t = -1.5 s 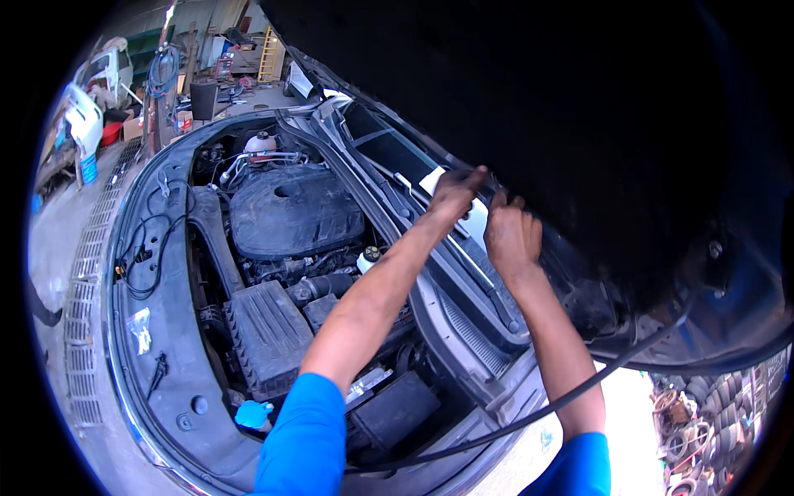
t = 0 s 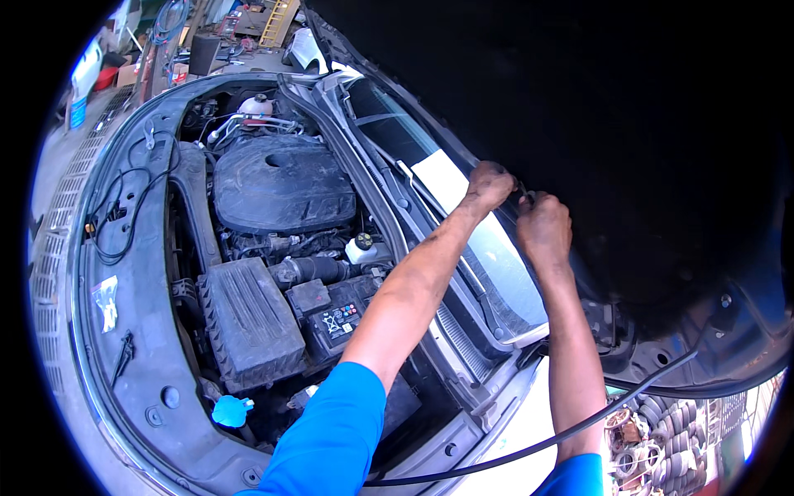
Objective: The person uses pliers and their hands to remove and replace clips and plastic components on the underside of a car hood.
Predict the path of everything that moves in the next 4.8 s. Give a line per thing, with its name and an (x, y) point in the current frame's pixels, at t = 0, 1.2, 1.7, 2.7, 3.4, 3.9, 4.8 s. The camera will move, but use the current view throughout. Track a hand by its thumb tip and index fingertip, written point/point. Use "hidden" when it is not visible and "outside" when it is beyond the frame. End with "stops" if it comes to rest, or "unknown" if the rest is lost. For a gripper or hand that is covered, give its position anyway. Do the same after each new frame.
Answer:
black-handled scissors: (524, 195) (526, 267) (534, 253) (522, 202) (521, 198) (528, 204) (416, 274)
left hand: (512, 184)/(509, 186) (495, 184)/(491, 182) (514, 185)/(504, 182) (505, 188)/(507, 187) (502, 190)/(507, 187) (510, 191)/(508, 187) (235, 218)/(231, 231)
right hand: (526, 199)/(529, 208) (519, 269)/(524, 263) (528, 253)/(534, 248) (522, 209)/(527, 213) (522, 198)/(528, 202) (526, 198)/(525, 201) (412, 279)/(413, 272)

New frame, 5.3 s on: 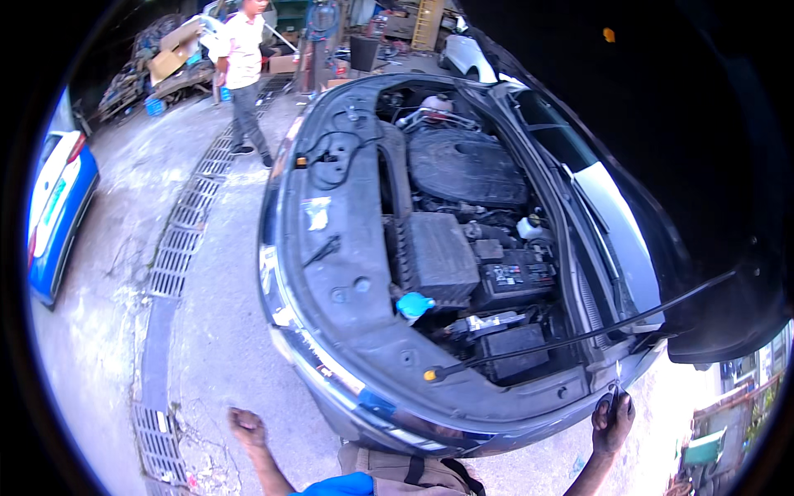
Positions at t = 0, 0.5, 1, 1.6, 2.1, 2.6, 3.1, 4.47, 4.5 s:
black-handled scissors: (612, 405) (541, 420) (566, 389) (528, 203) (369, 239) (338, 250) (332, 214) (351, 197) (351, 198)
left hand: (229, 409)/(235, 416) (176, 428)/(183, 427) (207, 296)/(220, 311) (338, 191)/(333, 199) (314, 202)/(339, 198) (307, 178)/(337, 170) (297, 148)/(313, 151) (334, 132)/(336, 130) (334, 132)/(336, 130)
right hand: (631, 396)/(613, 401) (556, 427)/(533, 414) (557, 407)/(553, 378) (517, 202)/(526, 209) (362, 244)/(371, 240) (336, 266)/(348, 244) (326, 229)/(342, 213) (340, 207)/(354, 201) (337, 208)/(352, 202)

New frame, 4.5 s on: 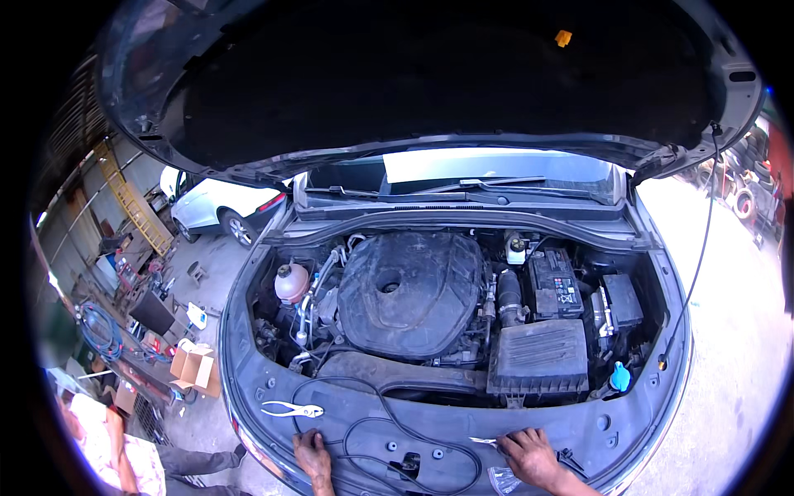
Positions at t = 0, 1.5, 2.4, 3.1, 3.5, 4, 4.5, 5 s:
silver slip-joint pliers: (296, 410) (296, 410) (442, 443) (571, 281) (529, 168) (514, 150) stops
left hand: (319, 438)/(315, 433) (309, 435)/(307, 432) (315, 432)/(310, 428) (561, 273)/(558, 304) (520, 169)/(528, 186) (508, 147)/(513, 159) (507, 147)/(510, 158) (507, 144)/(507, 155)
right hand: (504, 457)/(502, 441) (331, 420)/(328, 407) (475, 434)/(474, 431) (580, 227)/(552, 265) (540, 191)/(536, 197) (520, 164)/(517, 169) (516, 163)/(513, 168) (514, 164)/(510, 167)

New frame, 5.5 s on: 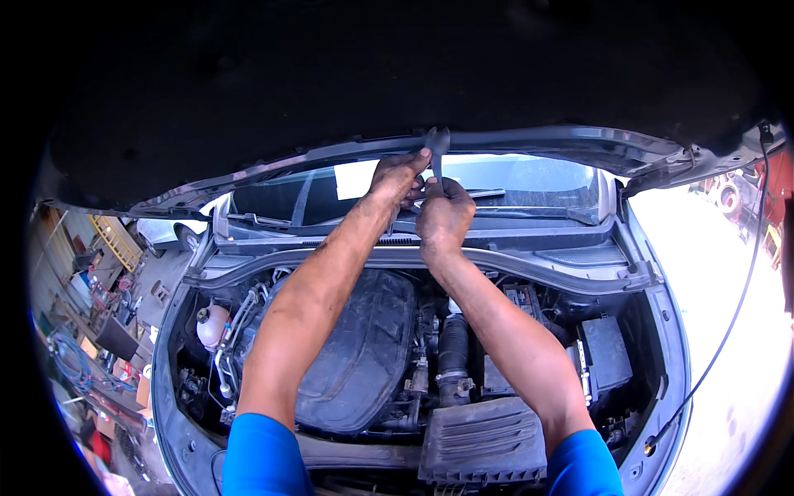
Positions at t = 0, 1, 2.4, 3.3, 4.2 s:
left hand: (431, 150)/(426, 171) (452, 154)/(445, 176) (437, 146)/(439, 172) stops
right hand: (435, 179)/(431, 185) (450, 186)/(449, 190) (423, 210)/(405, 211) (448, 201)/(423, 204) (423, 212)/(413, 204)

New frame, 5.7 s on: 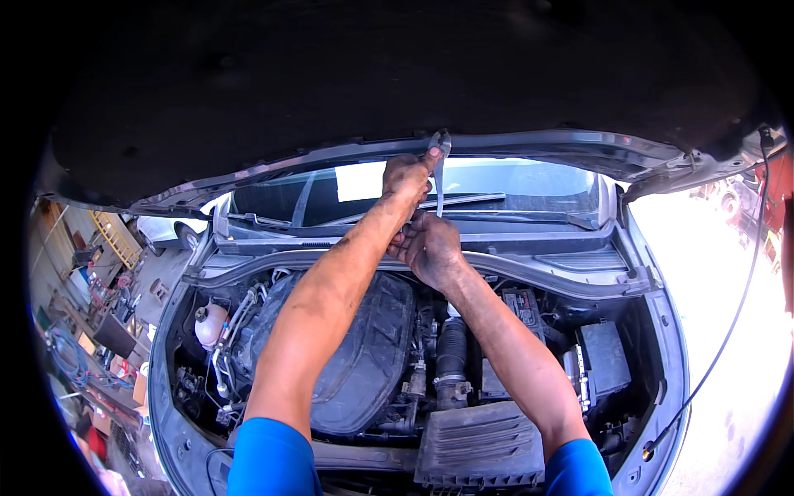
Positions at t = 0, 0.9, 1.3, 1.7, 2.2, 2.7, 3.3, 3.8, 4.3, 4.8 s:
left hand: (440, 148)/(433, 175) (450, 181)/(434, 177) (453, 181)/(435, 179) (452, 175)/(434, 176) (463, 160)/(443, 166) (459, 158)/(446, 164) (458, 160)/(440, 165) (454, 155)/(447, 163) (449, 153)/(442, 161) (449, 157)/(438, 165)
right hand: (413, 221)/(397, 217) (432, 221)/(421, 226) (437, 222)/(425, 225) (426, 222)/(408, 223) (451, 211)/(424, 207) (438, 220)/(429, 204) (431, 217)/(410, 209) (463, 206)/(442, 202) (423, 220)/(467, 203) (418, 235)/(462, 203)

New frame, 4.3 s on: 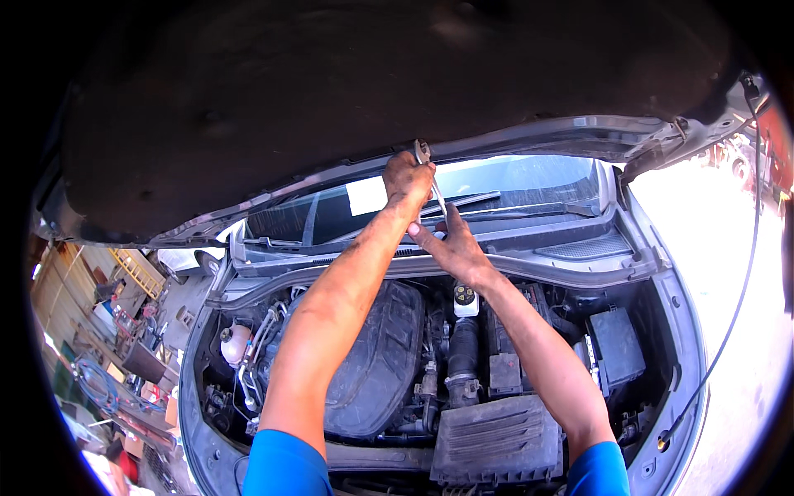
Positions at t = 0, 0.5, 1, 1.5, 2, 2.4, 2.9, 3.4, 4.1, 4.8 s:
silver slip-joint pliers: (431, 177) (427, 178) (425, 178) (421, 169) (423, 167) (422, 161) (429, 168) (422, 166) (428, 163) (430, 163)
left hand: (431, 162)/(425, 171) (431, 166)/(421, 175) (424, 163)/(415, 172) (424, 159)/(414, 169) (434, 168)/(427, 187) (431, 189)/(427, 191) (448, 171)/(446, 195) (435, 166)/(431, 185) (442, 161)/(429, 173) (444, 158)/(432, 175)
right hand: (407, 231)/(455, 208) (406, 245)/(450, 209) (405, 240)/(441, 212) (401, 223)/(430, 208) (411, 228)/(428, 206) (418, 224)/(414, 220) (447, 219)/(437, 230) (427, 209)/(413, 214) (438, 208)/(412, 207) (438, 204)/(427, 209)

